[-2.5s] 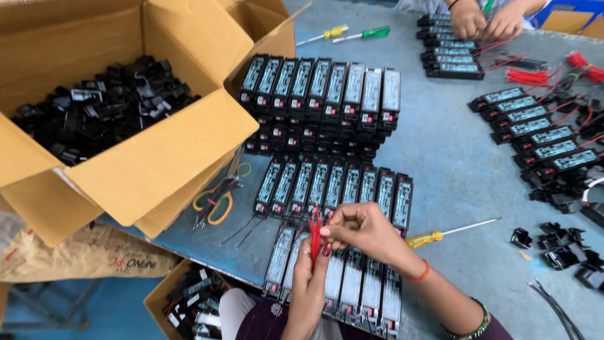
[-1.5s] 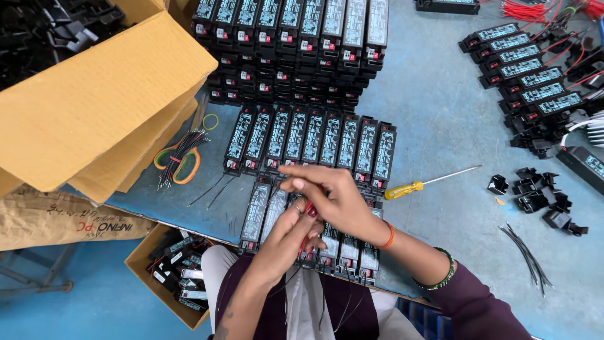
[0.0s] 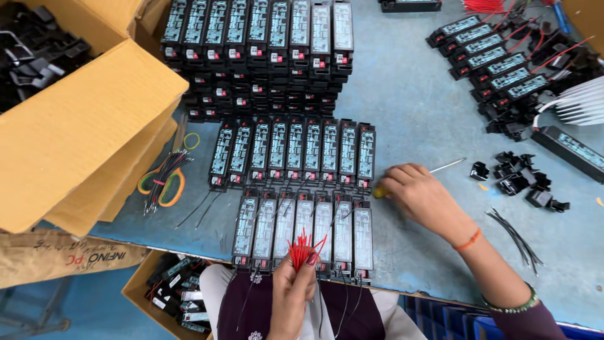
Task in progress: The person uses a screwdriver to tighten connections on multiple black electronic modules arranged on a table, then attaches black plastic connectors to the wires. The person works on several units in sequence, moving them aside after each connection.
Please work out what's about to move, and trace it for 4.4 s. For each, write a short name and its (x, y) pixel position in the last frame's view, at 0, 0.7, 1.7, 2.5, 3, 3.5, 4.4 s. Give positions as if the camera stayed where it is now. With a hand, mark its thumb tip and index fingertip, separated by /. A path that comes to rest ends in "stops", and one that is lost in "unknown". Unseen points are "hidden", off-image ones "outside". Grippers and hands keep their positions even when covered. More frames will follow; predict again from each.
yellow-handled screwdriver: (415, 177) (360, 242) (358, 239) (378, 263) (368, 275) (391, 280) (441, 292)
bundle of red wires: (302, 254) (312, 260) (311, 257) (196, 261) (311, 300) (298, 288) (346, 313)
left hand: (310, 262)/(317, 261) (324, 264)/(326, 261) (312, 265)/(323, 260) (200, 267)/(208, 259) (315, 307)/(320, 303) (299, 298)/(301, 284) (342, 303)/(339, 297)
right hand: (394, 196)/(383, 183) (343, 249)/(345, 242) (345, 247)/(341, 232) (364, 264)/(366, 240) (340, 284)/(337, 270) unknown

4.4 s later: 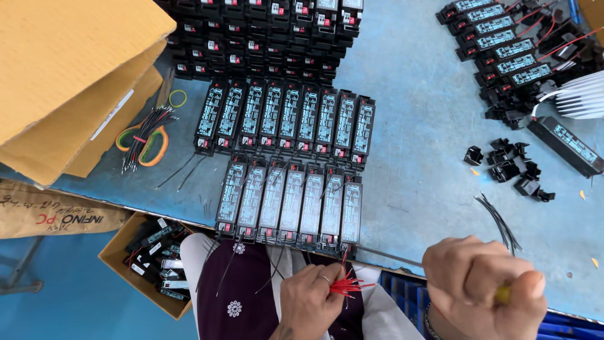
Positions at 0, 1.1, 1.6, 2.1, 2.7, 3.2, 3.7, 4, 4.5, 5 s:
yellow-handled screwdriver: (444, 271) (430, 267) (418, 273) (422, 275) (420, 275) (410, 284) (416, 280) (419, 279) (415, 278) (395, 261)
bundle of red wires: (343, 286) (352, 281) (350, 276) (352, 276) (352, 276) (358, 279) (342, 281) (258, 263) (317, 277) (324, 282)
left hand: (340, 277)/(338, 271) (343, 276)/(340, 269) (341, 276)/(340, 269) (341, 276)/(340, 268) (341, 276)/(340, 268) (341, 276)/(341, 262) (337, 276)/(335, 257) (274, 265)/(272, 252) (318, 266)/(316, 256) (318, 265)/(316, 255)
right hand: (541, 277)/(485, 302) (501, 250)/(460, 294) (462, 259)/(452, 298) (467, 265)/(457, 302) (463, 267)/(456, 300) (448, 278)/(446, 306) (459, 273)/(451, 305) (460, 263)/(452, 299) (464, 265)/(447, 299) (430, 238)/(424, 278)

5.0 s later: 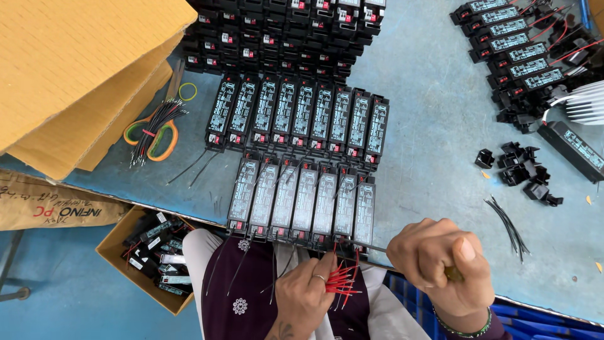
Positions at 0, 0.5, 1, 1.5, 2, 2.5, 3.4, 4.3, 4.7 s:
yellow-handled screwdriver: (423, 263) (417, 265) (408, 271) (412, 271) (418, 271) (397, 276) (391, 278) (380, 272) (373, 276)
bundle of red wires: (338, 280) (340, 277) (344, 276) (334, 270) (288, 274) (316, 287) (318, 279) (323, 278) (324, 279)
left hand: (332, 264)/(329, 254) (333, 268)/(331, 254) (334, 276)/(332, 249) (336, 270)/(332, 248) (287, 278)/(287, 263) (307, 268)/(305, 252) (308, 266)/(306, 250) (306, 274)/(306, 248) (311, 270)/(308, 248)
right hand: (464, 241)/(450, 281) (455, 248)/(448, 283) (441, 251)/(441, 286) (447, 249)/(440, 284) (465, 256)/(452, 289) (428, 254)/(421, 287) (409, 256)/(413, 290) (402, 244)/(408, 280) (391, 253)/(401, 286)

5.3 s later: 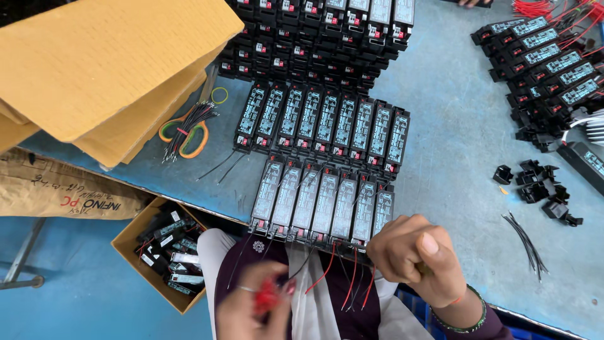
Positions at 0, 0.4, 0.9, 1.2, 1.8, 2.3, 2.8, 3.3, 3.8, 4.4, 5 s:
yellow-handled screwdriver: (408, 262) (402, 264) (389, 256) (391, 259) (382, 259) (374, 259) (373, 260) (367, 259) (364, 265) (367, 270) (380, 264)
bundle of red wires: (265, 297) (287, 251) (285, 254) (300, 259) (301, 254) (303, 256) (305, 255) (306, 253) (307, 250) (187, 265) (281, 253)
left hand: (288, 288)/(281, 264) (291, 259)/(291, 251) (288, 258)/(286, 245) (302, 257)/(300, 250) (305, 253)/(303, 247) (305, 256)/(304, 248) (305, 255)/(303, 247) (306, 253)/(304, 248) (309, 249)/(307, 242) (198, 267)/(203, 254) (292, 253)/(288, 247)
right hand: (426, 234)/(429, 272) (422, 240)/(422, 274) (406, 231)/(408, 267) (410, 235)/(409, 269) (394, 231)/(401, 266) (387, 234)/(397, 267) (387, 233)/(399, 269) (379, 232)/(394, 267) (373, 239)/(387, 271) (377, 244)/(389, 276) (391, 236)/(396, 271)

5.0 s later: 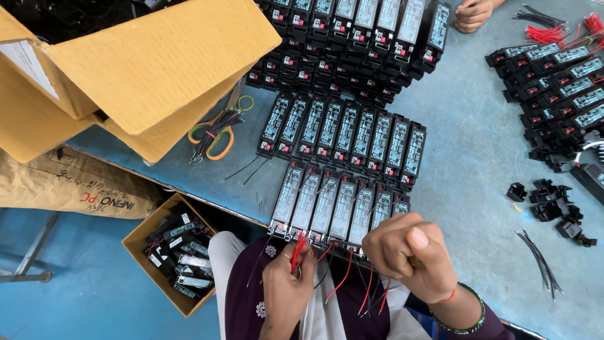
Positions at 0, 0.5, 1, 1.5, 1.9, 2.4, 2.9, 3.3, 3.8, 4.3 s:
yellow-handled screwdriver: (406, 259) (411, 267) (386, 263) (345, 263) (358, 250) (389, 258) (372, 258) (370, 262) stops
bundle of red wires: (298, 252) (295, 249) (299, 246) (275, 259) (283, 260) (293, 255) (296, 254) stops
left hand: (309, 252)/(306, 247) (303, 257)/(306, 246) (304, 250)/(303, 248) (292, 257)/(297, 251) (295, 261)/(296, 260) (302, 254)/(297, 262) (302, 252)/(298, 254) (301, 251)/(298, 249) stops
right hand: (420, 231)/(420, 268) (423, 268)/(416, 278) (391, 263)/(402, 275) (314, 260)/(304, 249) (326, 246)/(324, 239) (419, 260)/(397, 272) (390, 250)/(385, 268) (383, 257)/(386, 271) stops

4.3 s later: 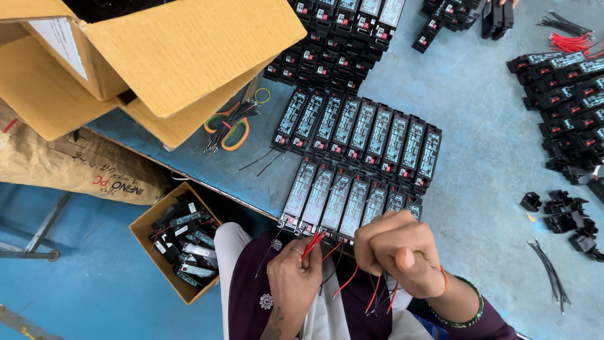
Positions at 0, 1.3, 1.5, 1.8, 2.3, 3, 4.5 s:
yellow-handled screwdriver: (391, 258) (402, 251) (397, 251) (392, 246) (370, 238) (358, 244) (340, 226)
bundle of red wires: (312, 245) (241, 258) (257, 254) (285, 245) (288, 242) (298, 238) (273, 230)
left hand: (315, 246)/(312, 241) (248, 261)/(250, 243) (259, 257)/(262, 253) (294, 244)/(292, 243) (295, 241)/(292, 244) (300, 237)/(298, 240) (276, 230)/(273, 233)
right hand: (404, 252)/(406, 269) (390, 246)/(394, 266) (383, 248)/(390, 267) (381, 243)/(387, 263) (357, 235)/(368, 254) (339, 242)/(352, 264) (328, 217)/(344, 241)

